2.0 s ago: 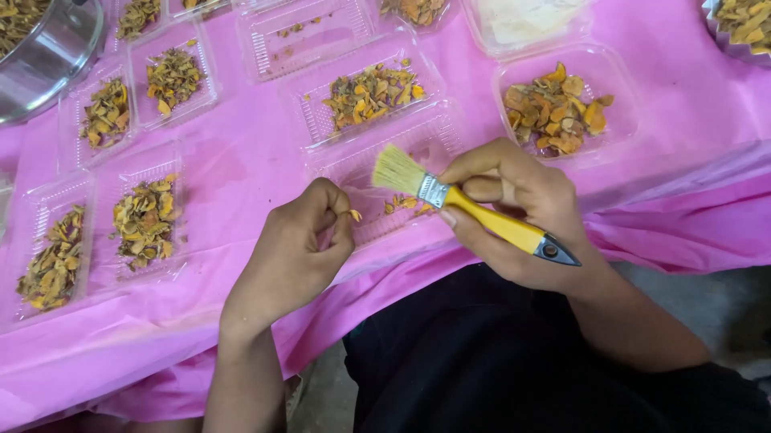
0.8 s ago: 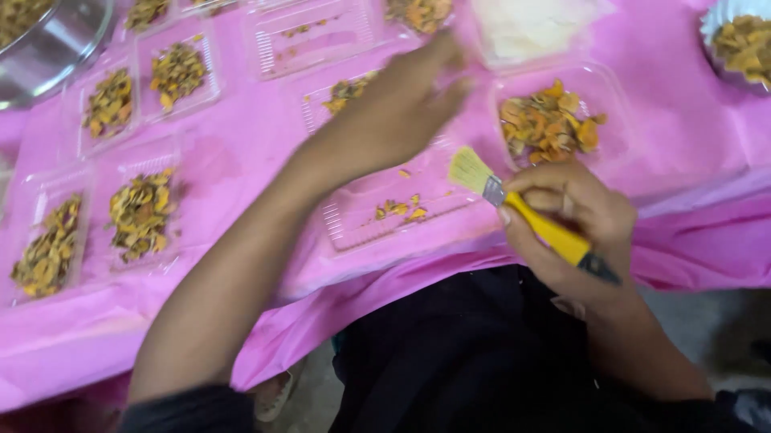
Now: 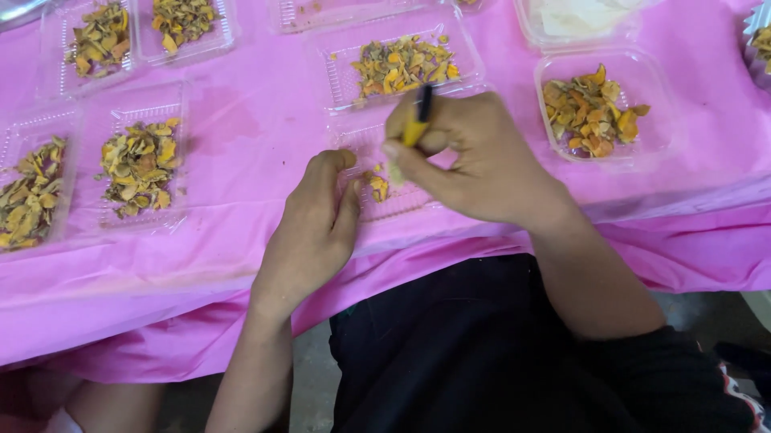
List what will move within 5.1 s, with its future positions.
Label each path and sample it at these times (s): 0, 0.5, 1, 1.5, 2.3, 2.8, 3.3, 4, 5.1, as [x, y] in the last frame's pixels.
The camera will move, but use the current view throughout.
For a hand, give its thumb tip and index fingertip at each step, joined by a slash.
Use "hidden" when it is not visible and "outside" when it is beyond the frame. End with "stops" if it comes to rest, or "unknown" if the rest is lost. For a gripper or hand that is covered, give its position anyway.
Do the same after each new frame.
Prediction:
yellow-handled paintbrush: [411, 135] [431, 146] [505, 143] [530, 137] [515, 193] [515, 210] [526, 206] [415, 173] [391, 171]
small dried turmeric slice: [378, 186] [379, 184] [382, 167] [385, 149] [384, 144] [453, 72] hidden hidden hidden
left hand: [358, 181]/[359, 163] [351, 206]/[375, 182] [359, 211]/[373, 198] [376, 163]/[373, 175] [389, 157]/[377, 177] [463, 76]/[446, 105] [614, 49]/[596, 77] [393, 89]/[394, 79] [389, 61]/[379, 81]
right hand: [389, 144]/[406, 158] [410, 153]/[412, 161] [480, 142]/[470, 147] [506, 136]/[496, 115] [489, 195]/[487, 158] [495, 214]/[484, 186] [511, 209]/[502, 188] [432, 178]/[389, 167] outside

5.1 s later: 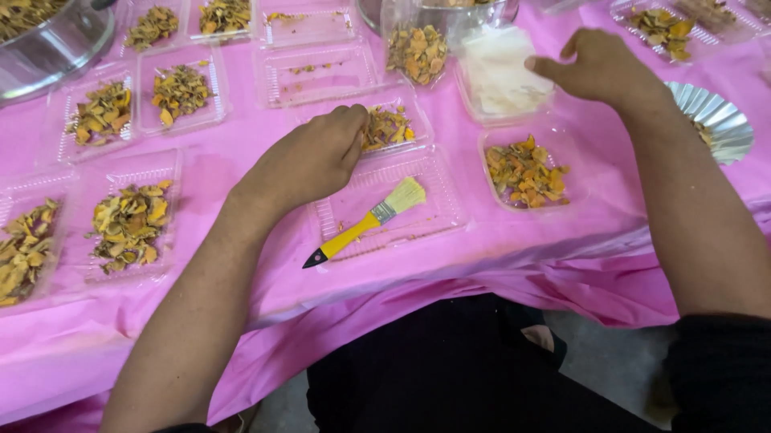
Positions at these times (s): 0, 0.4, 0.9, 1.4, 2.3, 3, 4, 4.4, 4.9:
small clear zip bag: hidden [519, 86] [484, 287] [464, 335] [483, 338] [453, 328] [454, 338] [439, 338] [448, 349]
left hand: [361, 135]/[353, 149] [348, 131]/[358, 133] [399, 283]/[409, 261] [428, 356]/[428, 361] [430, 335]/[447, 334] [415, 341]/[446, 326] [446, 329]/[438, 359] [458, 362]/[444, 378] [467, 377]/[480, 384]
right hand: [528, 62]/[565, 59] [557, 43]/[574, 64] [530, 289]/[507, 280] [493, 307]/[475, 292] [508, 312]/[462, 321] [472, 337]/[472, 341] [499, 408]/[444, 330] [451, 371]/[453, 344] [461, 358]/[468, 360]

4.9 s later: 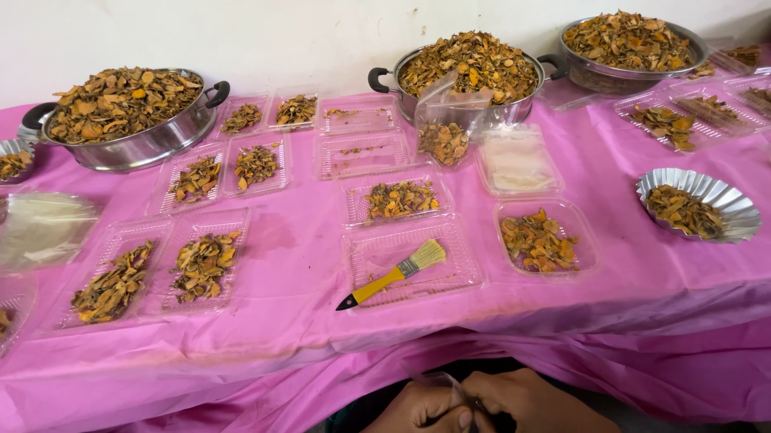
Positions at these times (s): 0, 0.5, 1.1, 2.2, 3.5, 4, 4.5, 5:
small clear zip bag: [458, 397] [454, 390] [462, 377] [559, 288] [531, 173] [536, 174] [509, 200] [511, 194]
left hand: [471, 416]/[486, 432] [470, 405]/[429, 422] [477, 413]/[455, 421] [546, 342]/[551, 224] [535, 223]/[525, 133] [559, 200]/[556, 179] [516, 234]/[516, 180] [518, 229]/[510, 169]
right hand: [472, 411]/[479, 414] [466, 409]/[459, 416] [479, 392]/[499, 396] [560, 298]/[543, 305] [548, 204]/[532, 166] [560, 190]/[550, 166] [548, 258]/[526, 221] [550, 227]/[535, 218]

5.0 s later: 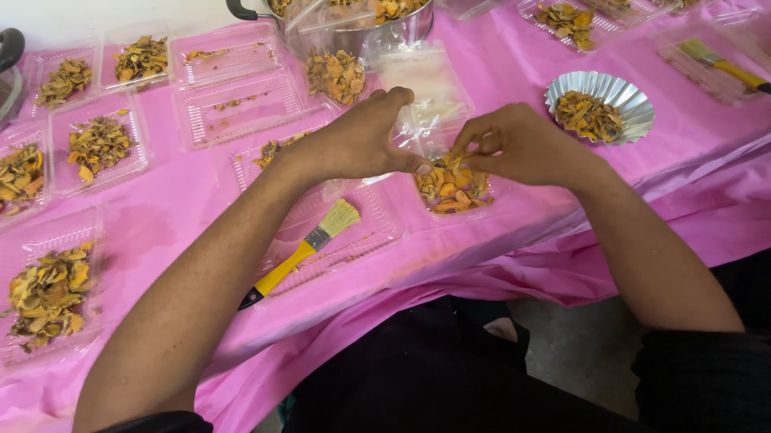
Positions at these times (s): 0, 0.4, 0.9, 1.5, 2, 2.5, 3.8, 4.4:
small clear zip bag: [416, 130] [422, 131] [423, 132] [385, 77] [421, 101] [418, 97] [394, 152] [418, 136]
handful of dried turmeric slices: [449, 164] [488, 104] [422, 143] [380, 124] [427, 141] [412, 145] hidden hidden
handful of dried turmeric slices: hidden hidden hidden hidden hidden hidden [434, 173] [438, 119]
left hand: [428, 171]/[411, 100] [438, 170]/[417, 96] [442, 160]/[420, 99] [414, 77]/[396, 2] [439, 94]/[421, 23] [443, 95]/[419, 21] [407, 182]/[391, 129] [430, 167]/[409, 124]
right hand: [462, 161]/[445, 154] [495, 83]/[495, 73] [449, 123]/[444, 133] [465, 140]/[446, 134] [440, 161]/[400, 96] [417, 165]/[397, 110] [435, 183]/[459, 180] [447, 130]/[441, 126]

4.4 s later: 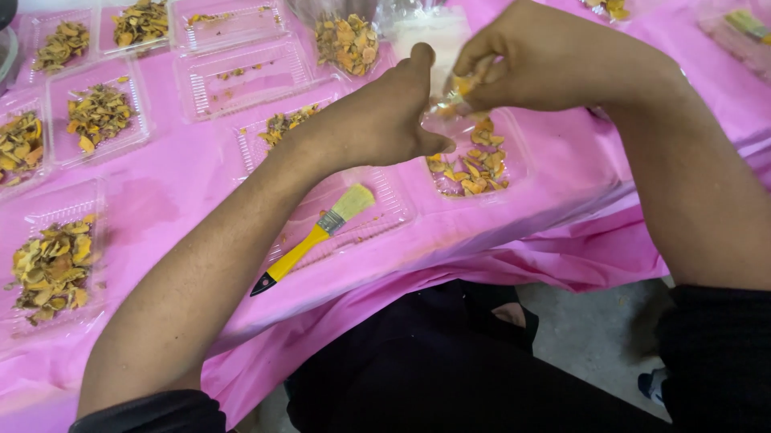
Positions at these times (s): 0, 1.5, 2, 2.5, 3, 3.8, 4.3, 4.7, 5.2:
small clear zip bag: [436, 111] [384, 29] [354, 132] [361, 141] stops
left hand: [447, 145]/[426, 97] [423, 40]/outside [411, 178]/[404, 119] [418, 182]/[413, 121] [419, 184]/[411, 124] [417, 184]/[407, 129] stops

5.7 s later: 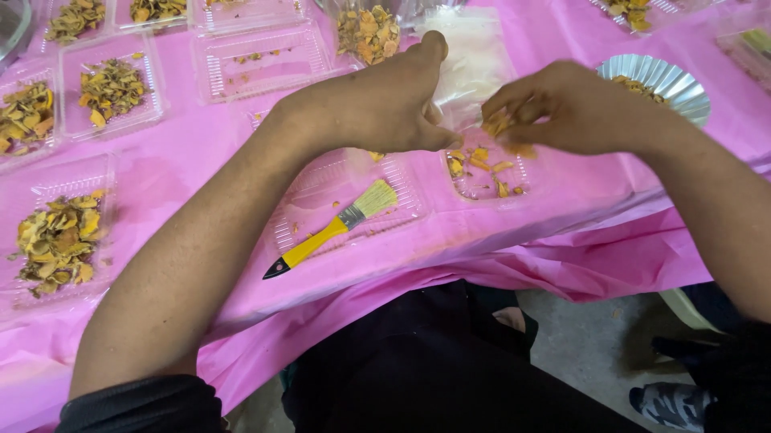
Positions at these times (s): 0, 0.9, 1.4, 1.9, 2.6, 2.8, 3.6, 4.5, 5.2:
small clear zip bag: [446, 106] [464, 74] [465, 79] [459, 73] [454, 64] [438, 82] [391, 131] [387, 129] [386, 127]
handful of dried turmeric slices: [501, 124] [475, 76] [469, 91] [473, 72] [452, 66] hidden hidden hidden hidden
handful of dried turmeric slices: [482, 165] [482, 165] [482, 165] [482, 165] [482, 165] [482, 165] [482, 165] [461, 177] [470, 171]
left hand: [455, 146]/[436, 96] [495, 113]/[464, 67] [500, 115]/[481, 5] [497, 109]/outside [490, 94]/[480, 64] [455, 125]/[421, 91] [445, 174]/[439, 129] [448, 175]/[437, 128] [441, 178]/[434, 119]
right hand: [503, 143]/[480, 118] [483, 45]/[484, 25] [519, 51]/[494, 65] [566, 6]/[636, 24] [528, 89]/[461, 68] [539, 71]/[496, 42] [495, 157]/[484, 153] [462, 194]/[446, 172] [462, 189]/[475, 191]

